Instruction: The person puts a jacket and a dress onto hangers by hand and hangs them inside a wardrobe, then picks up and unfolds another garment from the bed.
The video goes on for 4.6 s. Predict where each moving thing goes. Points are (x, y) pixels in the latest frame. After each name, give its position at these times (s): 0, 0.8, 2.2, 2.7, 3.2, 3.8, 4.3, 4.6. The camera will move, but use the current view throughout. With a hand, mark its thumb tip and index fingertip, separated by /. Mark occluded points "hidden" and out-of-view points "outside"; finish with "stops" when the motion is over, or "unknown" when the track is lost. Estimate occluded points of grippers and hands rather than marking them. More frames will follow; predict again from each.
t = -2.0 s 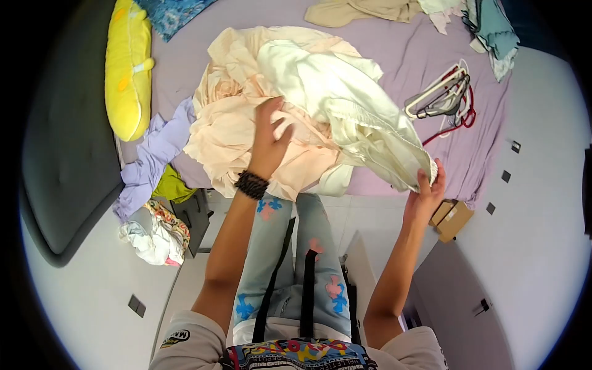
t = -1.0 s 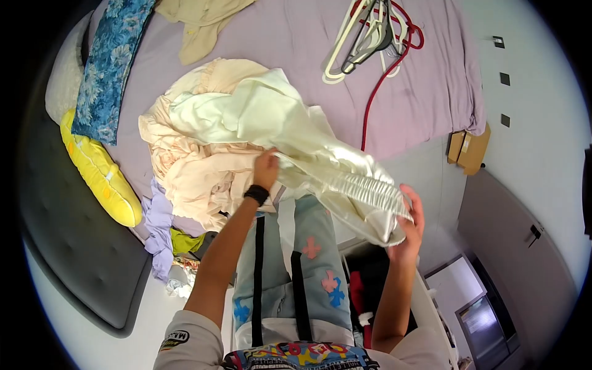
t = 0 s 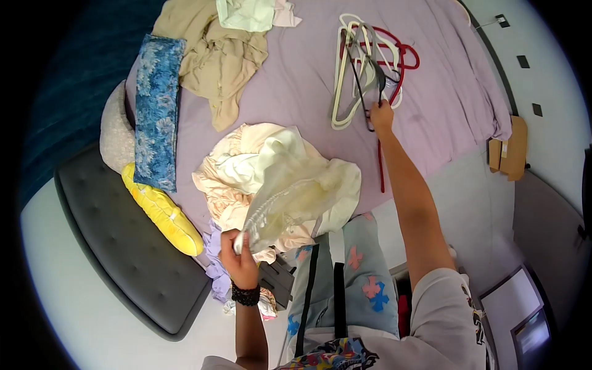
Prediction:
white satin trousers: (296, 185) hidden outside outside outside outside outside outside
black plastic hanger: (368, 76) outside hidden outside outside outside outside outside
right hand: (372, 103)/(375, 106) outside outside outside outside outside outside outside

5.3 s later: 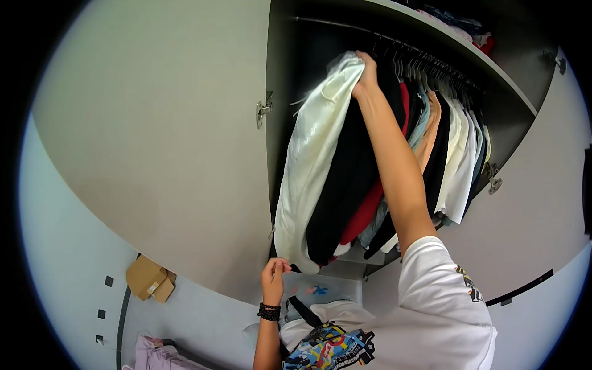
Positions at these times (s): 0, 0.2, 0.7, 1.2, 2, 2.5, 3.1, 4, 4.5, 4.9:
white satin trousers: (310, 157) (313, 158) (308, 177) (308, 177) hidden hidden hidden hidden hidden hidden
black plastic hanger: (344, 63) (345, 61) (332, 59) hidden hidden hidden hidden hidden hidden hidden
left hand: (280, 261)/(288, 264) (275, 254)/(283, 257) (252, 313)/(258, 313) outside outside outside outside unknown
right hand: (357, 50)/(350, 55) (362, 64)/(352, 65) (321, 189)/(330, 171) (291, 341)/(293, 340) outside unknown

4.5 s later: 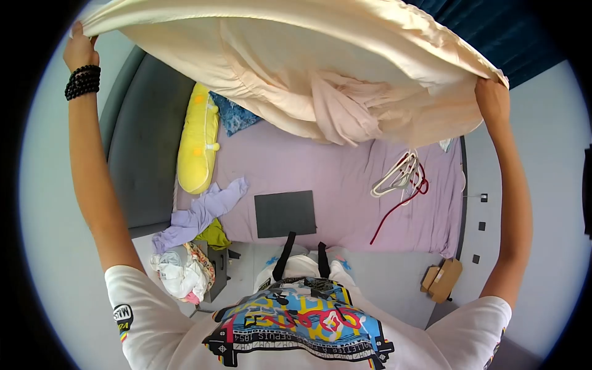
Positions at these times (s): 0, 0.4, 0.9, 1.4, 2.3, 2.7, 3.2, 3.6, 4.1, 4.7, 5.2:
peach dress: (305, 69) (286, 122) (288, 196) (290, 178) (286, 190) (296, 169) (302, 181) (304, 180) (315, 178) (323, 181) (342, 176)
right hand: (487, 83)/(485, 77) (443, 159)/(442, 148) (318, 255)/(317, 252) (301, 190)/(301, 182) (331, 153)/(336, 152) (344, 165)/(345, 162) (351, 204)/(357, 206) (354, 194)/(357, 193) (348, 233)/(349, 221) (361, 252)/(366, 251) (389, 185)/(391, 191)

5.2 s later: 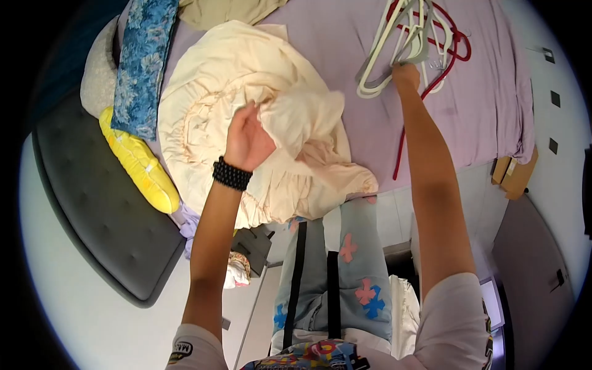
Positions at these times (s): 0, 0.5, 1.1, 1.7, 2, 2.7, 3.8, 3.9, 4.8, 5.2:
peach dress: (254, 129) (265, 133) (266, 145) (264, 154) (265, 152) (268, 154) (135, 351) outside hidden outside
grey hanger with metal hook: (409, 39) (413, 46) (476, 61) (508, 138) (462, 113) (468, 59) (256, 325) (173, 357) hidden hidden
red hanger: (449, 60) (449, 60) (478, 68) (488, 81) (469, 67) (439, 56) (424, 70) stops
left hand: (254, 104)/(277, 94) (304, 147)/(314, 158) (250, 136)/(267, 135) (197, 111)/(214, 98) (224, 119)/(232, 115) (191, 130)/(212, 119) unknown
right hand: (390, 62)/(399, 70) (387, 68)/(398, 74) (476, 93)/(468, 103) (483, 169)/(476, 182) (455, 140)/(446, 156) (451, 61)/(442, 83) (375, 287)/(395, 283) (349, 329)/(378, 326) unknown

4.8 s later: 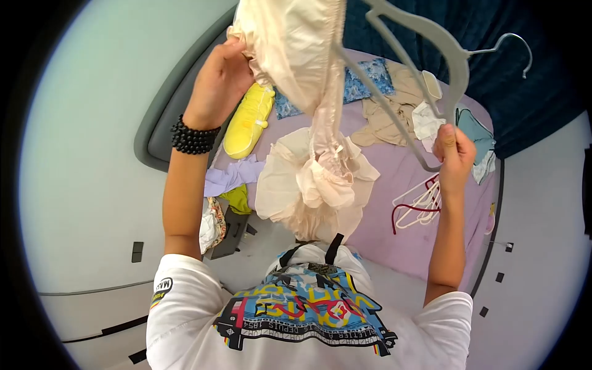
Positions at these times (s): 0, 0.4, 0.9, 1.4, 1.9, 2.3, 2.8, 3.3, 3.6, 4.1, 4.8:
peach dress: (314, 139) (224, 179) (175, 179) (182, 177) (172, 184) (161, 191) (187, 189) (221, 185) (222, 188) (216, 199) (236, 218)
grey hanger with metal hook: (416, 65) (346, 84) (305, 94) (253, 120) (226, 126) (175, 116) (202, 94) (198, 95) (187, 121) (212, 145) (254, 178)
left hand: (239, 43)/(267, 28) (157, 41)/(162, 15) (118, 103)/(115, 61) (124, 98)/(135, 75) (115, 98)/(132, 91) (115, 105)/(118, 92) (161, 76)/(164, 66) (146, 94)/(142, 85) (161, 117)/(162, 108) (192, 136)/(189, 130) (239, 169)/(232, 159)
right hand: (445, 126)/(439, 142) (383, 154)/(394, 179) (338, 193)/(352, 211) (290, 165)/(313, 186) (262, 163)/(281, 175) (242, 133)/(269, 142) (270, 150)/(284, 147) (266, 189)/(272, 194) (309, 174)/(303, 175) (312, 191)/(305, 192) (304, 196)/(317, 210)

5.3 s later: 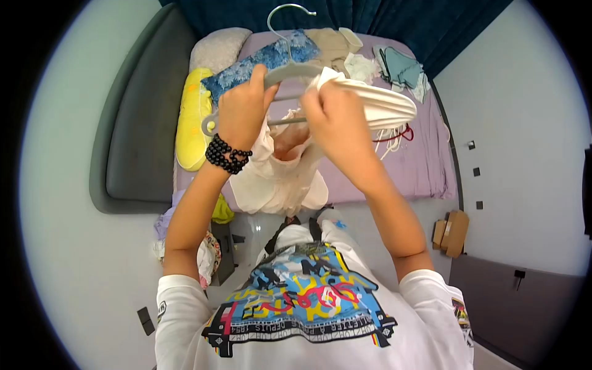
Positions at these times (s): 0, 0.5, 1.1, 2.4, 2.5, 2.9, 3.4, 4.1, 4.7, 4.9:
peach dress: (287, 166) (296, 131) (309, 141) (293, 135) (323, 109) (358, 81) (493, 175) (504, 267) (505, 284) (502, 290)
grey hanger with metal hook: (294, 88) (234, 75) (285, 75) (321, 12) hidden hidden hidden (536, 287) (516, 311) (506, 324)
left hand: (275, 87)/(263, 77) (197, 80)/(188, 70) (255, 80)/(241, 69) (283, 3)/outside unknown
right hand: (306, 93)/(316, 104) (466, 6)/(459, 17) (416, 26)/(412, 42) (383, 32)/(381, 29) unknown

